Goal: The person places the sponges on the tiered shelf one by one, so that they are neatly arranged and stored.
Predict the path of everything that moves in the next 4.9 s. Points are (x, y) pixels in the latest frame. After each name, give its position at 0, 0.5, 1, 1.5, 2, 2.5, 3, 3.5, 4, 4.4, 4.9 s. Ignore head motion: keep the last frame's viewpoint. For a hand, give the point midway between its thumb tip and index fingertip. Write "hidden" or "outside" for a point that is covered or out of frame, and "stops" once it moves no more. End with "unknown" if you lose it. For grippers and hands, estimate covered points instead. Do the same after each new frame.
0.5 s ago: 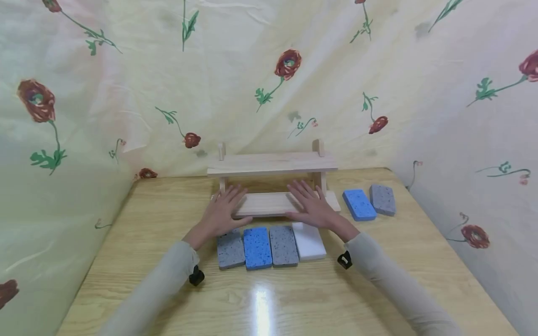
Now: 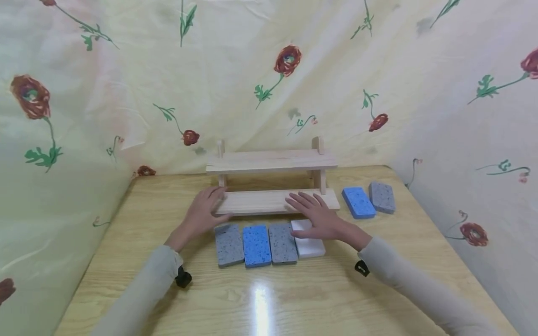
white sponge: (308, 240) (308, 240) (308, 240) (308, 240) (308, 238) (309, 239) (311, 235) (309, 218) (301, 197) (290, 173) (278, 161)
left hand: (239, 201) (228, 202) (226, 204) stops
right hand: (297, 216) (309, 232) (319, 237) (323, 237) (323, 237) (324, 237) (328, 233) (326, 216) (318, 196) (307, 175) (296, 160)

